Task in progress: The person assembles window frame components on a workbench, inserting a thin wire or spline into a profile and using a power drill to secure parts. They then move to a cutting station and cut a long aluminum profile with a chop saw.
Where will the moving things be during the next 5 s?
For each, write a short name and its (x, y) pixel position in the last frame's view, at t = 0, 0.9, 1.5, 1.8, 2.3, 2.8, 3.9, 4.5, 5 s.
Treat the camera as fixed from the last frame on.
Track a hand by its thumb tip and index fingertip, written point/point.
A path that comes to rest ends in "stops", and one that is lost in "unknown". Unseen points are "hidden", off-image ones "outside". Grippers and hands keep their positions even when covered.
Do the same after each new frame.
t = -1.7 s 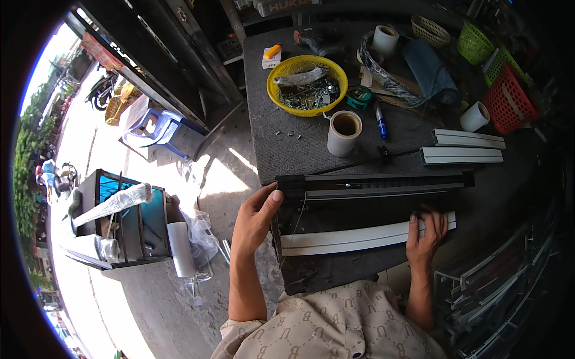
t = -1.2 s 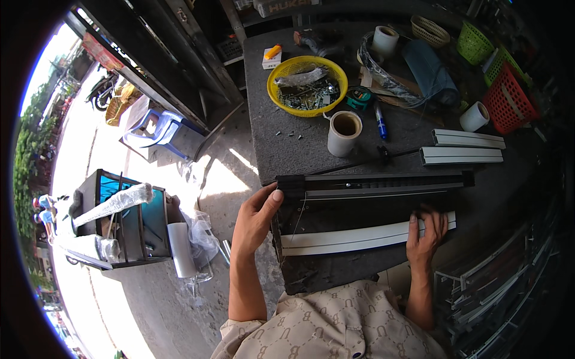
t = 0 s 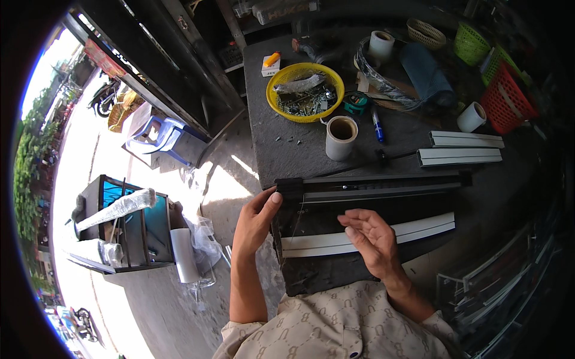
thin gray cord: (298, 218) (438, 233) (467, 227) (442, 240) (491, 296) (391, 281) (384, 217) (388, 219) (393, 223)
left hand: (280, 194)/(276, 190) (278, 188)/(281, 193) (270, 185)/(277, 189) (270, 186)/(241, 183) (489, 302)/(485, 291) (280, 309)/(282, 304) (377, 220)/(378, 212) (386, 226)/(388, 217) (394, 233)/(391, 230)
right hand: (349, 231)/(348, 215) (543, 270)/(533, 278) unknown

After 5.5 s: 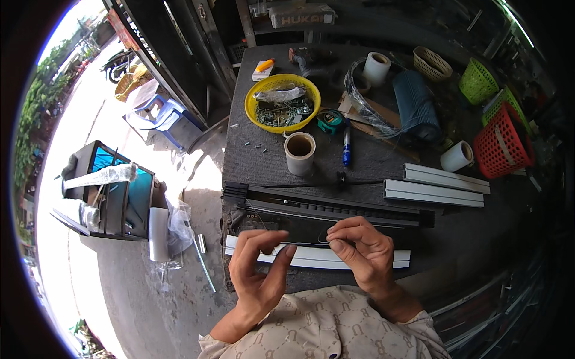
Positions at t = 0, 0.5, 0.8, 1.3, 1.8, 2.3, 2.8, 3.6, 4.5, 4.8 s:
thin gray cord: (319, 241) (304, 255) (306, 259) (308, 260) (307, 271) (298, 261) (299, 260) (303, 260) (310, 260) (313, 262)
left hand: (297, 246)/(285, 226) (300, 263)/(311, 245) (289, 256)/(303, 247) (287, 250)/(299, 243) (303, 271)/(301, 272) (300, 267)/(299, 267) (297, 269)/(297, 263) (299, 270)/(296, 265) (302, 265)/(302, 255) (304, 265)/(307, 255)
right hand: (332, 246)/(329, 238) (318, 262)/(317, 253) (317, 270)/(318, 262) (324, 271)/(324, 264) (318, 289)/(319, 279) (311, 270)/(301, 266) (310, 264)/(301, 253) (308, 264)/(310, 258) (319, 263)/(315, 259) (321, 266)/(313, 262)

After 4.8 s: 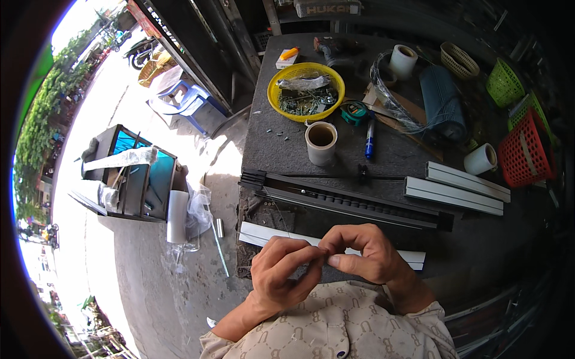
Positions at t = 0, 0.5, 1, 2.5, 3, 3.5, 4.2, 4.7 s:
thin gray cord: (325, 256) (324, 258) (327, 256) (325, 259) (322, 259) (317, 251) (311, 246) (321, 254)
left hand: (315, 257)/(320, 248) (316, 261)/(318, 252) (316, 259)/(319, 249) (314, 263)/(320, 250) (312, 264)/(318, 255) (301, 253)/(306, 244) (293, 241)/(292, 222) (317, 257)/(312, 250)

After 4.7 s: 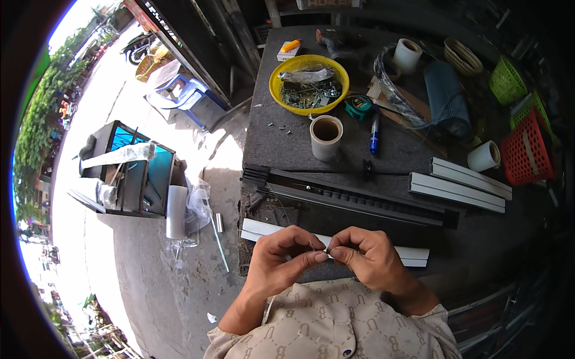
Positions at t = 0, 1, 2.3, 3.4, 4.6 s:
thin gray cord: (327, 252) (321, 251) (329, 249) (318, 231) (330, 237)
left hand: (322, 255)/(318, 248) (311, 248)/(310, 243) (308, 257)/(312, 258) (307, 243)/(316, 235) (317, 239)/(321, 233)
right hand: (332, 252)/(331, 250) (331, 254)/(331, 252) (350, 240)/(356, 240) (324, 262)/(323, 254) (347, 237)/(343, 235)

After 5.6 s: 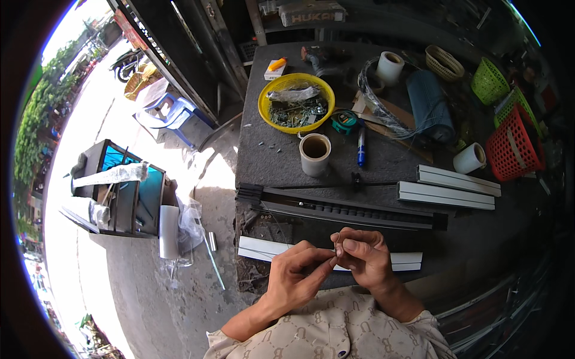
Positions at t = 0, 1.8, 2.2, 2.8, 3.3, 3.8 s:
right hand: (347, 244)/(337, 238) (339, 261)/(340, 252) (341, 258)/(342, 253) (345, 262)/(348, 254) (349, 261)/(352, 253) (349, 259)/(353, 252)

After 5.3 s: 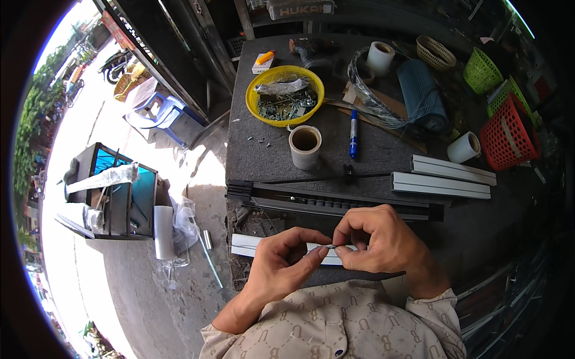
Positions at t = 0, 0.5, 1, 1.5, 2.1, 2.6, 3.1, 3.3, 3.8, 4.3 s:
thin gray cord: (331, 247) (313, 225) (298, 200) (292, 197) (290, 201) (289, 206) (273, 198) (267, 199) (270, 209) (269, 202)
left hand: (325, 250)/(326, 243) (309, 231)/(306, 226) (285, 203)/(282, 201) (282, 201)/(281, 197) (281, 204)/(279, 202) (283, 202)/(272, 200) (261, 196)/(253, 198) (253, 199)/(244, 202) (249, 203)/(242, 207) (251, 200)/(243, 208)
right hand: (340, 254)/(342, 245) (321, 231)/(323, 227) (316, 207)/(316, 197) (310, 208)/(306, 200) (306, 212)/(302, 203) (302, 225)/(306, 206) (302, 223)/(303, 203) stops

